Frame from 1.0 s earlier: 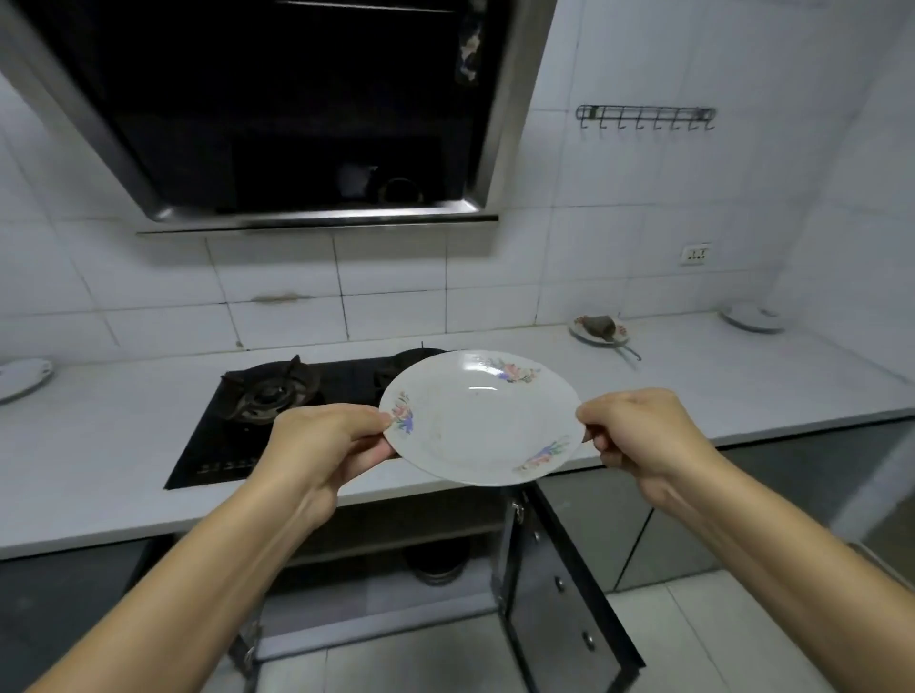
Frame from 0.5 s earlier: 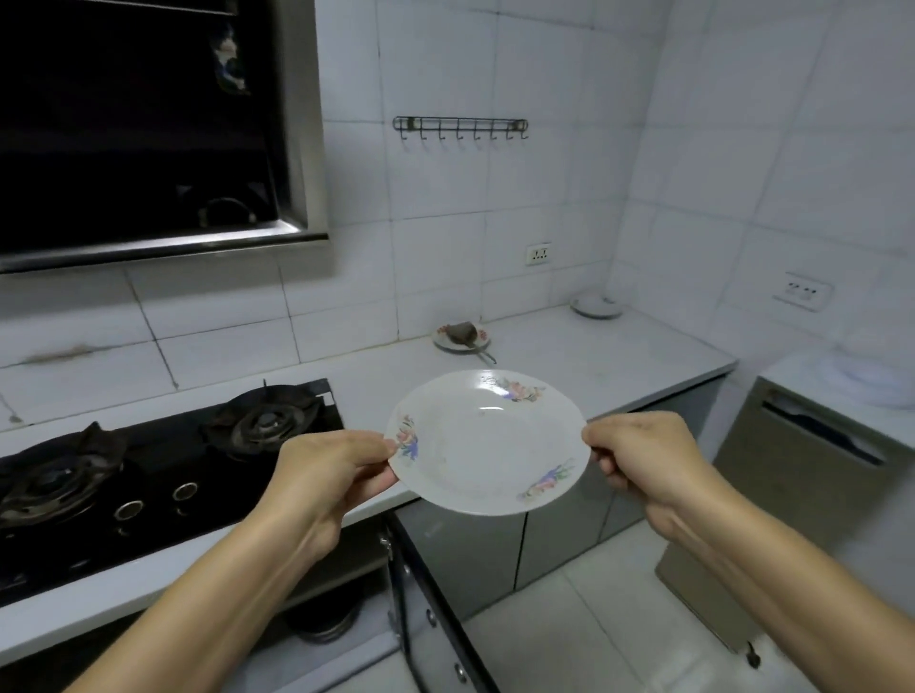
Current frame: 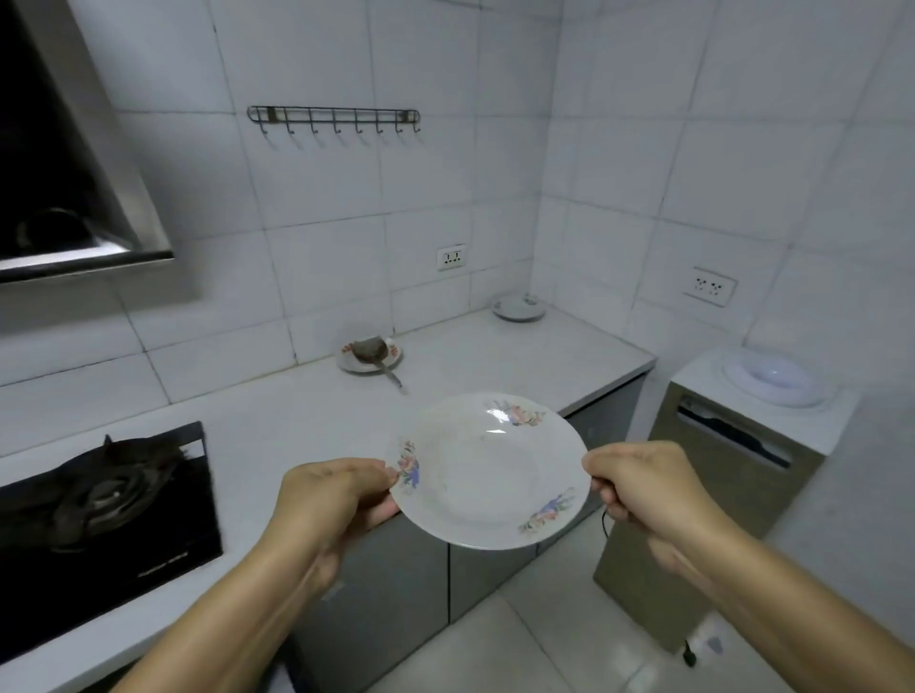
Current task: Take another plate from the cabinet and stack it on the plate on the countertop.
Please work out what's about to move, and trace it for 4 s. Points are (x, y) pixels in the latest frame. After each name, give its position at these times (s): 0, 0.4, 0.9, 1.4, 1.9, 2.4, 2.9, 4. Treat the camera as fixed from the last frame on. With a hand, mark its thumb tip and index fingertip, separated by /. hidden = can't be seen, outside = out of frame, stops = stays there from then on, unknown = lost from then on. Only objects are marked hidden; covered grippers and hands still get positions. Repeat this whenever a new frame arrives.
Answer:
white plate with floral pattern: (489, 470) (549, 387) (598, 330) (574, 303) (544, 288) (527, 290) (521, 296) (519, 301)
left hand: (393, 476)/(393, 475) (477, 386)/(476, 384) (544, 332)/(545, 333) (532, 308)/(534, 307) (512, 289)/(512, 287) (503, 293)/(502, 289) (500, 298)/(498, 296) (496, 302)/(493, 299)
right hand: (586, 468)/(574, 475) (627, 393)/(620, 396) (655, 325)/(651, 332) (617, 301)/(617, 303) (580, 289)/(578, 293) (557, 290)/(557, 295) (548, 298)/(546, 302) (543, 302)/(543, 306)

